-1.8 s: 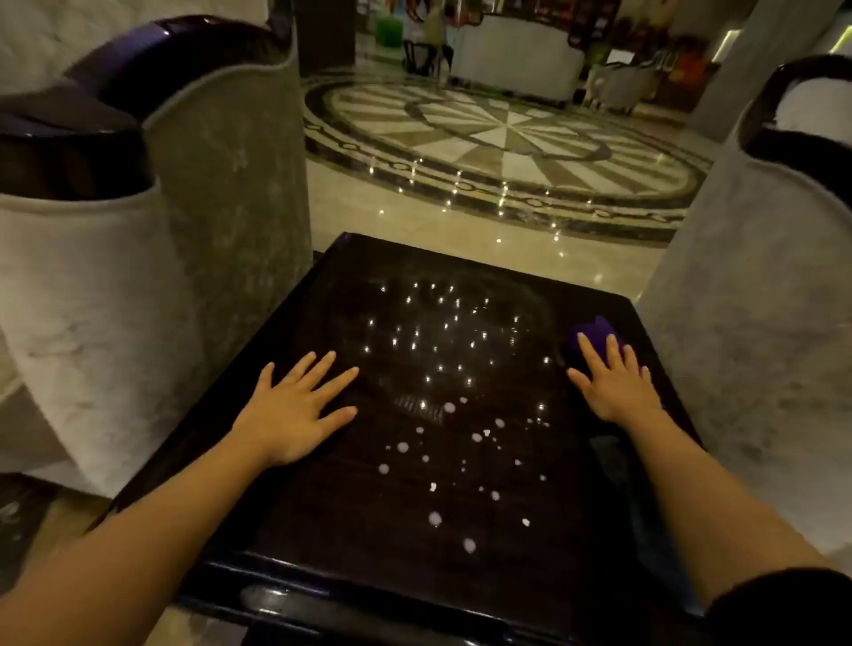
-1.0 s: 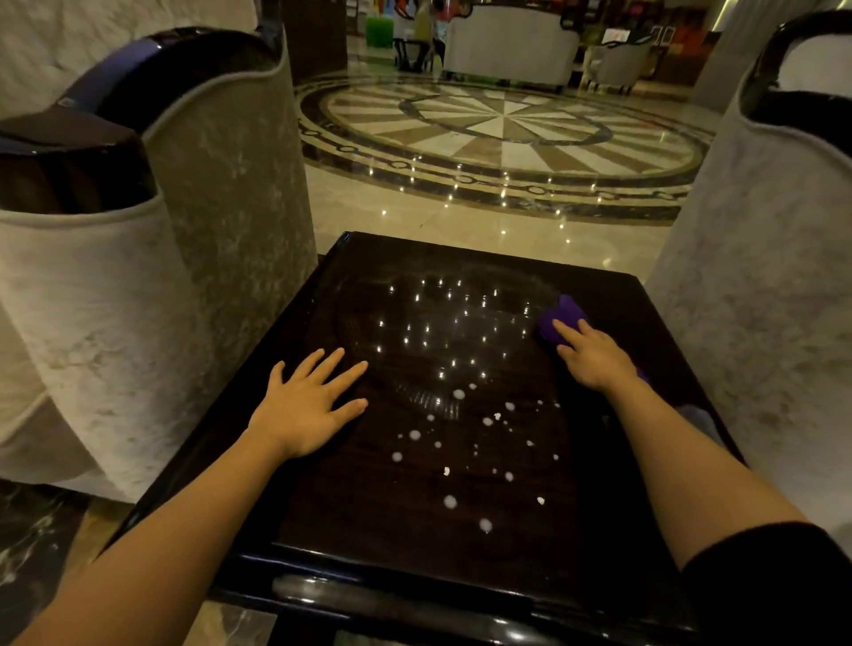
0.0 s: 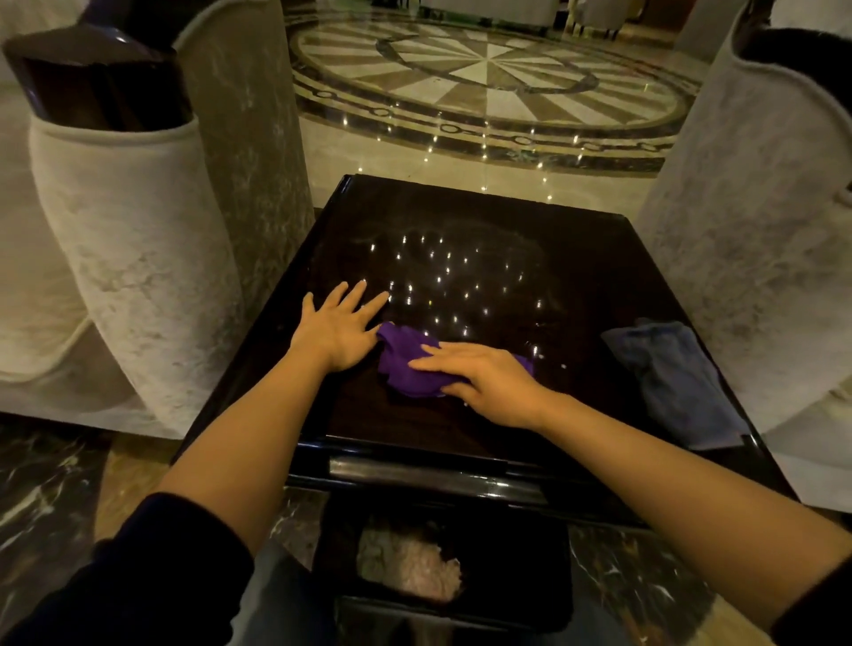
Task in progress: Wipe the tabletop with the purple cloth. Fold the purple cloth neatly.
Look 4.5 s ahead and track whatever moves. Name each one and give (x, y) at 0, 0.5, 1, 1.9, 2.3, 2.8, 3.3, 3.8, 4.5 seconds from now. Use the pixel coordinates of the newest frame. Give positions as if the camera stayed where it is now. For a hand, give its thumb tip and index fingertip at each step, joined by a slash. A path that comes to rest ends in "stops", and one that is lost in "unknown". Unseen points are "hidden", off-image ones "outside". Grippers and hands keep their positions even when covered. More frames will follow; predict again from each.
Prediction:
purple cloth: (433, 364) (427, 505) (516, 291) (518, 343) (475, 438) (447, 488) (489, 467) (478, 501) (477, 473)
left hand: (387, 324)/(382, 287) (390, 320)/(384, 287) (388, 321)/(381, 285) (391, 322)/(383, 287) (391, 320)/(383, 287) (388, 320)/(381, 288) (390, 307)/(390, 298) (451, 474)/(454, 453) (425, 434)/(421, 425)
right hand: (440, 390)/(409, 357) (471, 515)/(418, 509) (546, 311)/(523, 272) (514, 358)/(501, 322) (477, 462)/(448, 422) (452, 502)/(429, 458) (485, 460)/(467, 411) (463, 494)/(480, 442) (513, 455)/(500, 427)

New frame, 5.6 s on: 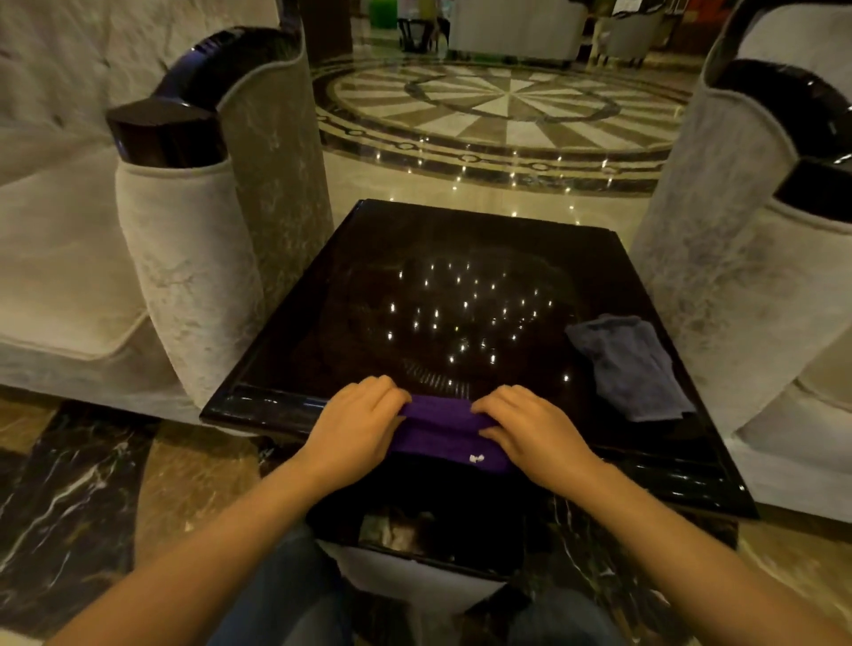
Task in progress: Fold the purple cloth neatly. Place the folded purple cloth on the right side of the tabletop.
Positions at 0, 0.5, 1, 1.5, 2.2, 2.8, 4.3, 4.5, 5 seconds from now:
purple cloth: (446, 432) (442, 434) (448, 429) (442, 424) (467, 362) (463, 369) (588, 264) (590, 273) (590, 273)
left hand: (406, 417)/(403, 413) (409, 413)/(402, 400) (413, 410)/(410, 405) (408, 412)/(402, 403) (439, 321)/(432, 314) (407, 382)/(428, 368) (389, 308)/(389, 287) stops
right hand: (478, 426)/(468, 405) (470, 431)/(466, 407) (476, 431)/(491, 416) (474, 429)/(476, 412) (504, 337)/(506, 335) (501, 390)/(502, 380) (581, 273)/(605, 261) (588, 262)/(613, 254) (576, 354)/(596, 319)

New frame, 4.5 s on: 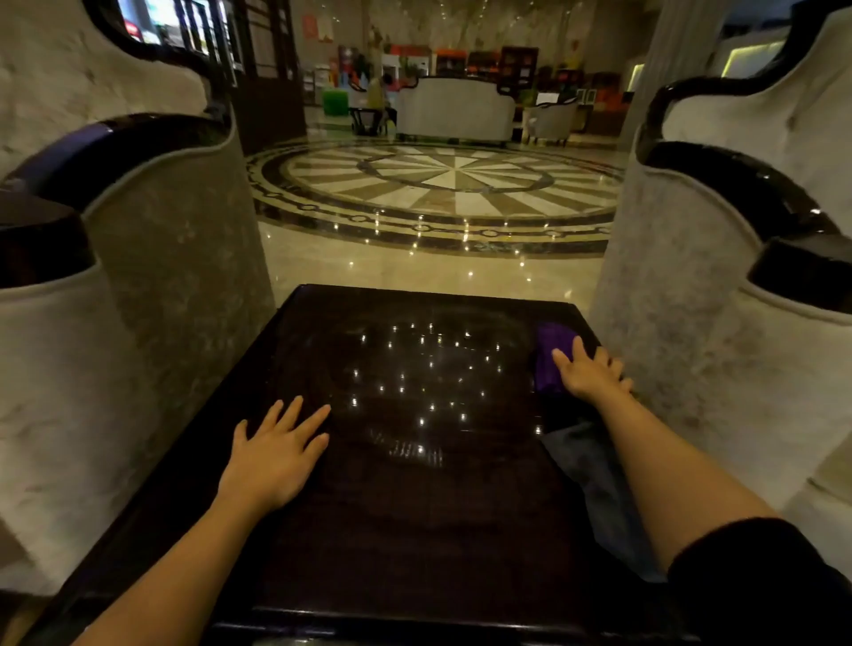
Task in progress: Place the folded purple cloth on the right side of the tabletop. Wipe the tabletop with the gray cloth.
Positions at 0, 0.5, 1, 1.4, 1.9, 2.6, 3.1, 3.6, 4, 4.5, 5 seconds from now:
gray cloth: (602, 490) (602, 490) (586, 456) (466, 498) outside (485, 408) (384, 409) (343, 535) (333, 634) (561, 472) (586, 482)
left hand: (324, 430)/(325, 398) (321, 429)/(322, 397) (301, 459)/(303, 422) (297, 468)/(301, 426) (297, 469)/(301, 428) (300, 467)/(304, 428) (298, 464)/(303, 426) (287, 475)/(300, 427) (292, 464)/(299, 428) stops
right hand: (555, 349)/(579, 336) (559, 473)/(575, 423) (542, 440)/(544, 404) (435, 498)/(410, 459) outside (466, 394)/(470, 368) (359, 404)/(353, 379) (325, 539)/(296, 501) outside (548, 473)/(520, 438) (531, 465)/(553, 429)

